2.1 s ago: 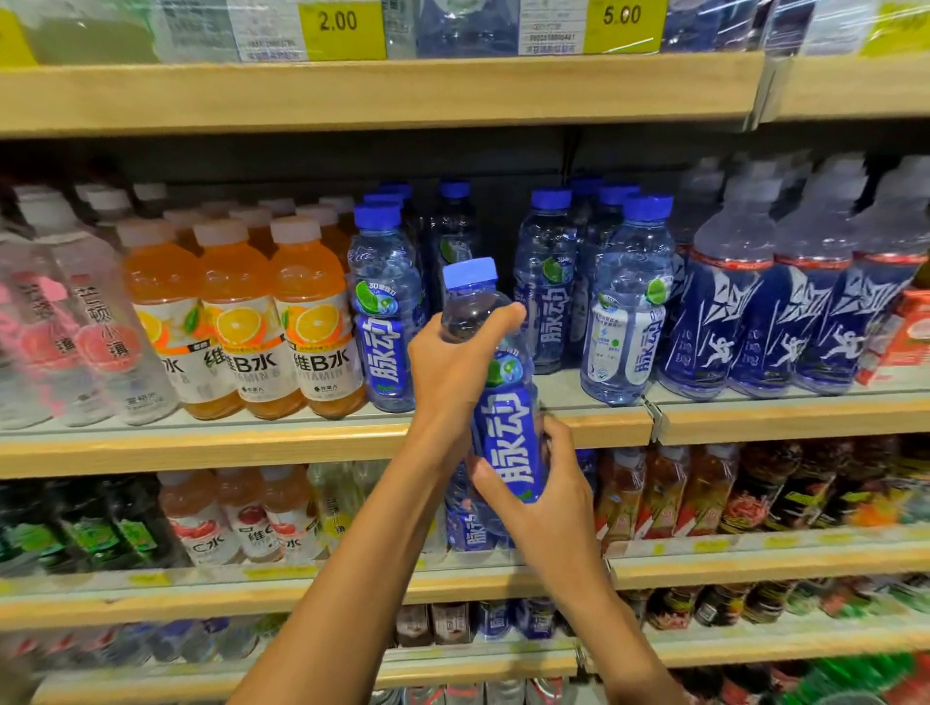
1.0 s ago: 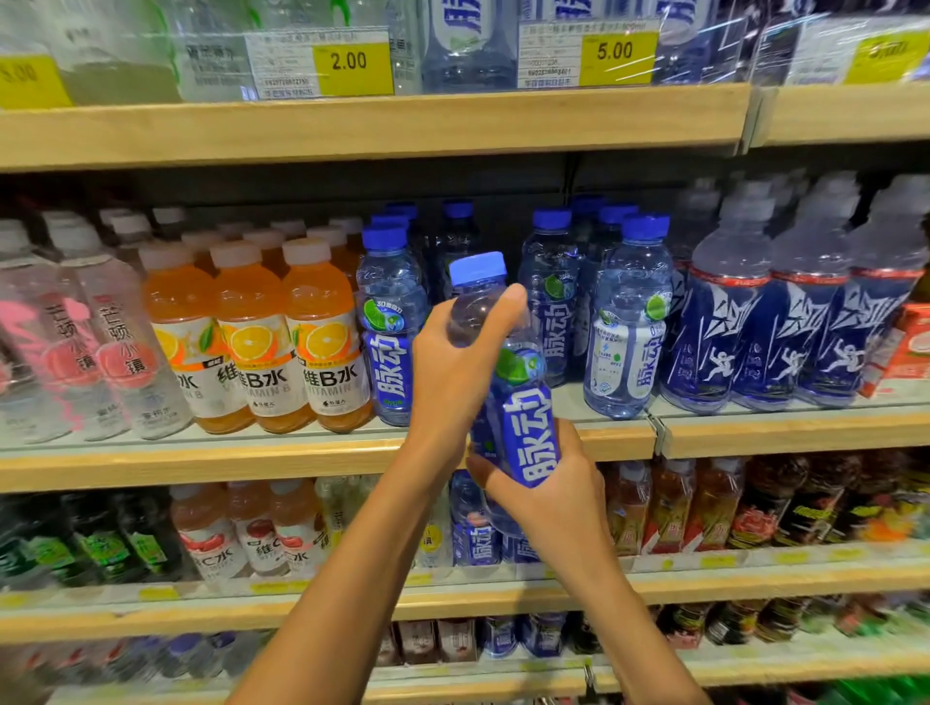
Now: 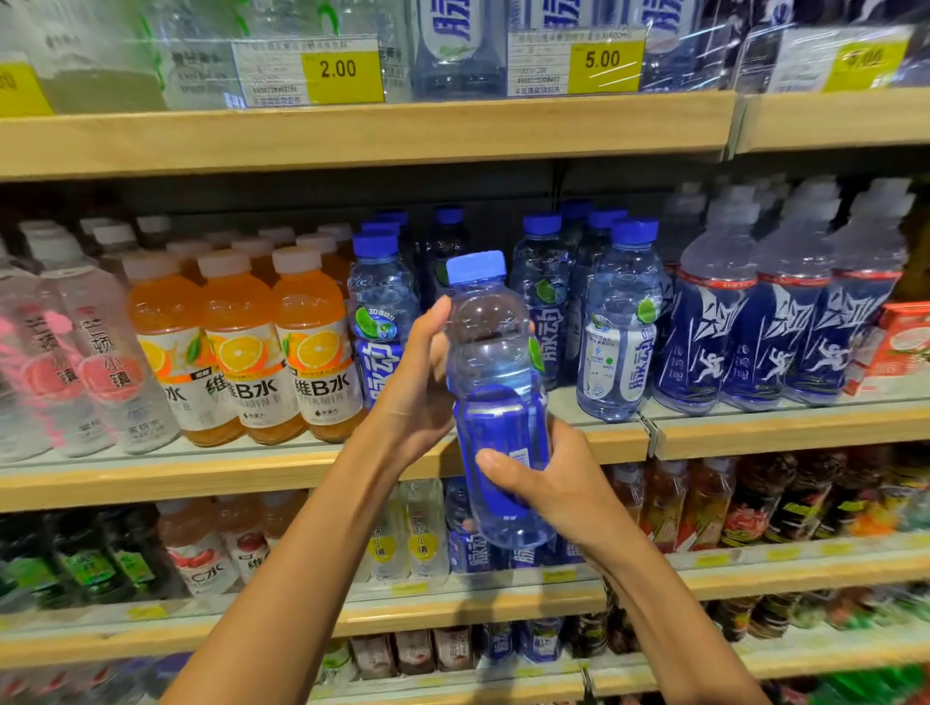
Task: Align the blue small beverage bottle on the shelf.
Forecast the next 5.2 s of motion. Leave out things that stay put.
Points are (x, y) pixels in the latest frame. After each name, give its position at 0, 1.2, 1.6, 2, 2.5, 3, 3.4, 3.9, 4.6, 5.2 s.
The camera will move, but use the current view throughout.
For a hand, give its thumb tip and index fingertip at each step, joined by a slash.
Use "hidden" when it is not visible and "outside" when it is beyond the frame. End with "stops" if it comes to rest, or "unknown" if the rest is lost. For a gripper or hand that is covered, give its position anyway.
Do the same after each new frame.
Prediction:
blue-label drink bottle: (497, 403) (546, 333) (540, 312) (538, 303) (543, 297) stops
white-label blue-capped bottle: (448, 244) (448, 244) (448, 244) (448, 244) (448, 244) (442, 274) (447, 282) (454, 316) (502, 344) (528, 386)
blue-label drink bottle: (542, 298) (542, 298) (513, 276) (499, 272) (526, 234) stops
left hand: (467, 296)/(519, 319) (480, 450)/(474, 431) (481, 450)/(475, 430) (474, 451)/(469, 432) (461, 453)/(464, 423) (461, 460)/(467, 427) (462, 460)/(466, 426) (462, 455)/(462, 423) (468, 446)/(458, 435) (529, 332)/(519, 321)
right hand: (477, 464)/(480, 435) (525, 394)/(573, 364) (525, 367)/(559, 350) (534, 359)/(555, 354) (479, 365)/(490, 351) (439, 332)/(475, 305) (472, 339)/(475, 331) (473, 388)/(510, 359) (470, 402)/(519, 376) (461, 476)/(504, 413)

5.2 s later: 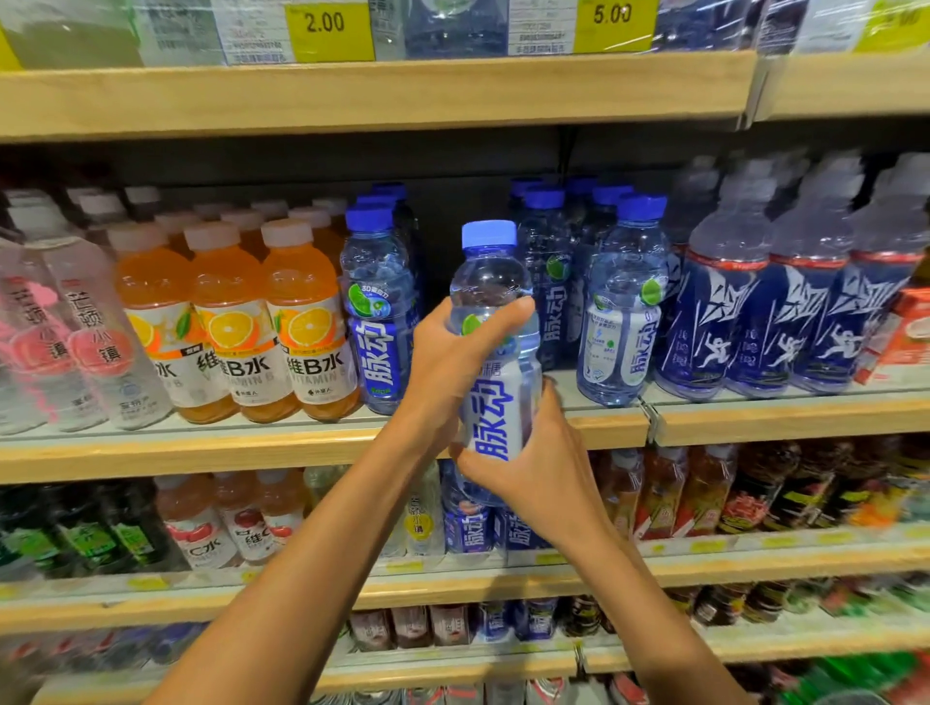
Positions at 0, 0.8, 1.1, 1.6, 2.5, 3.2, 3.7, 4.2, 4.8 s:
white-label blue-capped bottle: (494, 360) (506, 358) (513, 342) (496, 366) (501, 344) (487, 371) (554, 325) (557, 319) (554, 309)
left hand: (527, 311)/(516, 300) (501, 279)/(527, 304) (529, 269)/(505, 264) (520, 290)/(538, 272) (533, 265)/(498, 254) (495, 277)/(531, 268) (490, 347)/(494, 358) (499, 424)/(487, 412) (498, 426)/(489, 410)
right hand: (453, 458)/(499, 395) (492, 431)/(483, 389) (471, 405)/(526, 392) (560, 378)/(471, 386) (465, 405)/(516, 383) (469, 442)/(463, 404) (510, 375)/(556, 340) (512, 362)/(589, 332) (534, 368)/(587, 346)

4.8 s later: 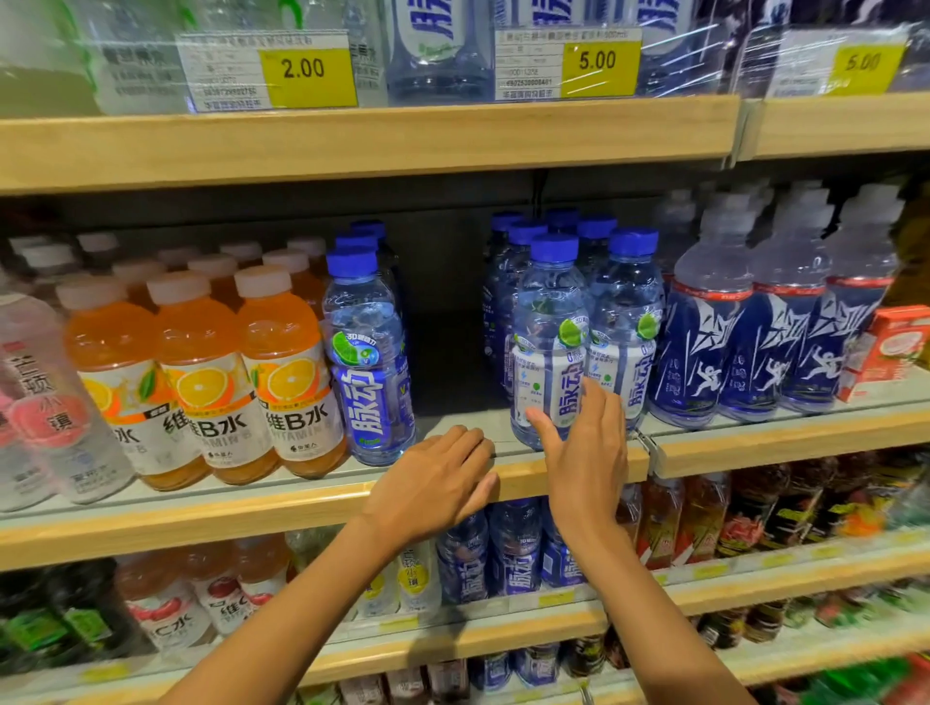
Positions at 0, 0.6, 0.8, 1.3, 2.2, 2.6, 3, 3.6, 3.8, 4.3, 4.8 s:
blue-label drink bottle: (368, 359) (368, 359) (356, 361) (371, 359) (359, 455) (354, 447) (381, 436) (381, 435) (365, 446) (355, 468) (402, 425)
left hand: (497, 470)/(485, 452) (366, 501)/(372, 467) (359, 512)/(368, 468) (361, 511)/(370, 463) (409, 356)/(393, 346) (347, 315)/(417, 306) (377, 326)/(407, 330) (410, 340)/(377, 326) (395, 358)/(401, 335) (344, 349)/(421, 321) (418, 327)/(393, 319)
right hand: (531, 406)/(583, 381) (450, 437)/(463, 414) (364, 429)/(407, 387) (346, 413)/(398, 375) (343, 523)/(386, 450) (423, 477)/(312, 502) (392, 517)/(384, 470) (363, 528)/(411, 454) (424, 489)/(374, 470) (354, 542)/(320, 507) (367, 501)/(426, 445)

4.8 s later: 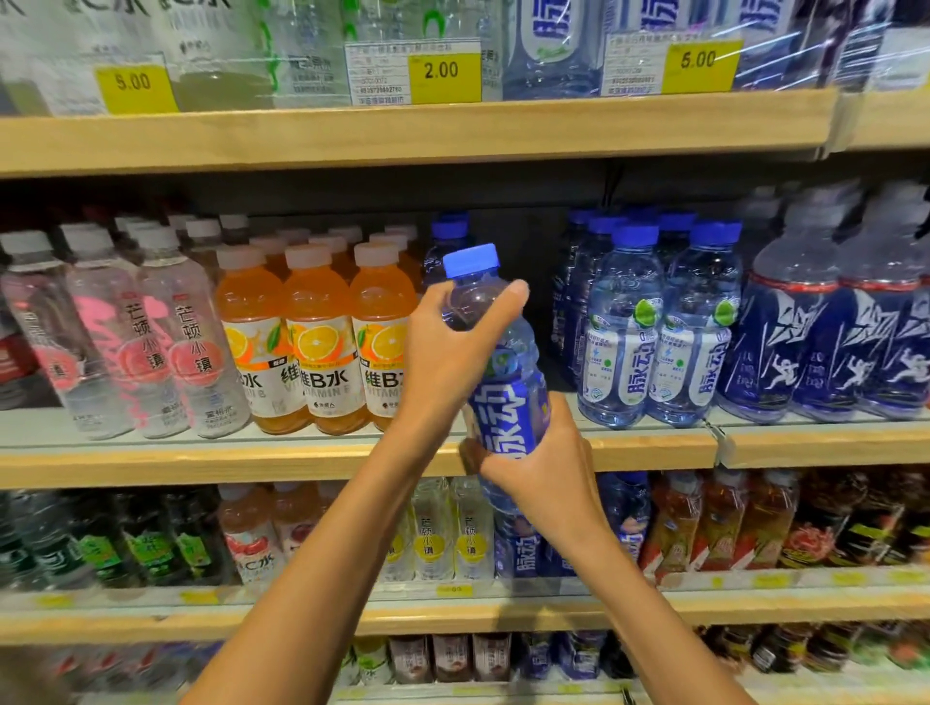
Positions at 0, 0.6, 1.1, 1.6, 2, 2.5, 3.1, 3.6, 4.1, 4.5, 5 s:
blue-label drink bottle: (498, 378) (483, 386) (488, 380) (545, 343) (542, 340) (533, 316) (535, 303) (542, 291) stops
blue-label drink bottle: (442, 257) (442, 257) (442, 257) (442, 257) (442, 257) (442, 257) (442, 257) (404, 291) (405, 308) (410, 338) hidden
left hand: (517, 293)/(491, 289) (488, 294)/(498, 298) (478, 284)/(505, 295) (473, 439)/(467, 431) (472, 449)/(469, 425) (470, 449)/(469, 422) (449, 458)/(455, 427) (450, 460)/(456, 427) (448, 460)/(454, 427) (452, 446)/(447, 437) (466, 306)/(481, 317)
right hand: (459, 447)/(509, 406) (484, 432)/(474, 421) (455, 447)/(472, 404) (498, 382)/(548, 357) (509, 393)/(566, 363) (516, 364)/(546, 355) (530, 362)/(554, 347) (434, 354)/(474, 336) (431, 365)/(460, 358) (459, 386)/(511, 358) (440, 486)/(475, 423)

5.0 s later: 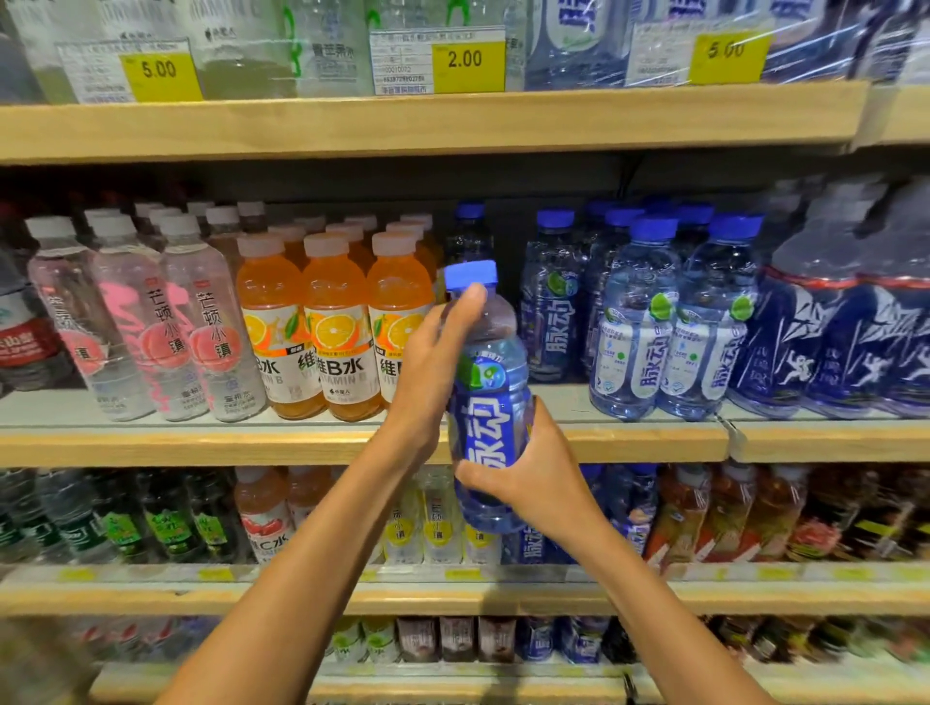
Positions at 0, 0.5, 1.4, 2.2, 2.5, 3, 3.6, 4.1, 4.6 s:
blue-label drink bottle: (487, 398) (552, 397) (571, 353) (504, 338) (514, 322) (510, 324) (488, 355) (551, 340) (579, 341)
left hand: (483, 297)/(496, 308) (574, 315)/(572, 308) (590, 281)/(559, 285) (497, 245)/(548, 257) (486, 252)/(487, 272) (547, 262)/(502, 251) (491, 267)/(550, 261) (503, 307)/(522, 320) (509, 432)/(503, 425)
right hand: (454, 473)/(488, 413) (616, 412)/(500, 434) (547, 395)/(561, 382) (506, 393)/(479, 393) (485, 383)/(493, 367) (463, 409)/(537, 358) (483, 416)/(463, 388) (500, 380)/(538, 344) (531, 362)/(586, 341)

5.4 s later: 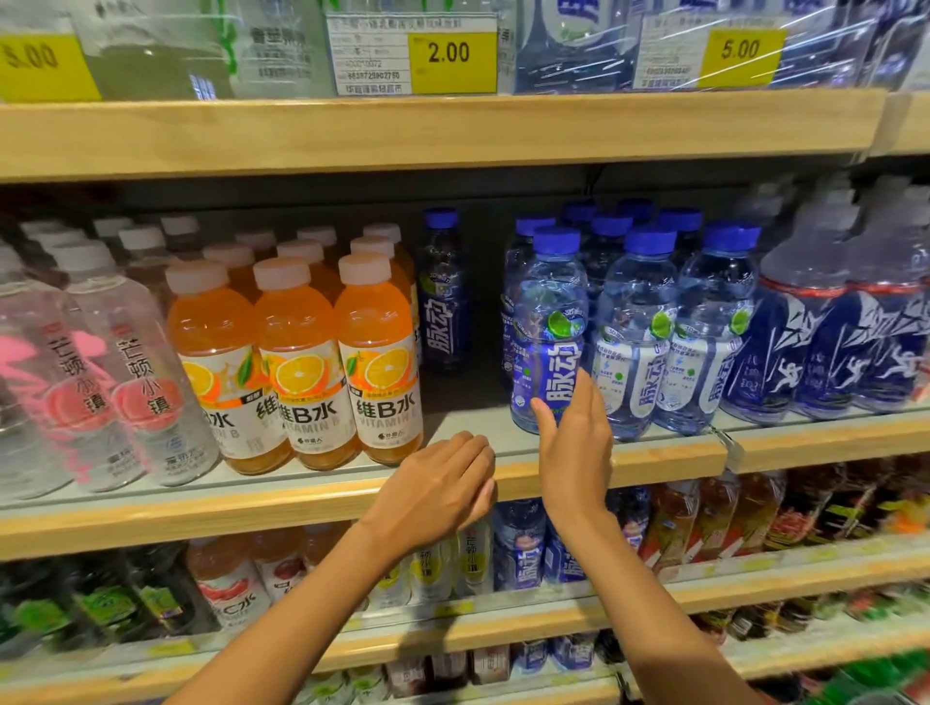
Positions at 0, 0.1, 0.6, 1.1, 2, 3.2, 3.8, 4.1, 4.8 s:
blue-label drink bottle: (551, 333) (548, 328) (541, 311) stops
blue-label drink bottle: (445, 291) (445, 291) (445, 291) (443, 289) (495, 344) (505, 429) (530, 512) (512, 489) (489, 497)
left hand: (495, 475)/(488, 458) (486, 478)/(482, 457) (479, 479)/(472, 455) (477, 483)/(468, 447) (473, 483)/(469, 449) (531, 362)/(491, 329) (499, 379)/(543, 367) (483, 371)/(507, 379) (500, 396)/(476, 374)
right hand: (537, 394)/(579, 365) (538, 386)/(578, 360) (540, 377)/(558, 369) (439, 348)/(469, 325) (482, 415)/(514, 387) (444, 492)/(480, 418) (537, 483)/(423, 517) (501, 516)/(455, 486) (504, 521)/(487, 476)

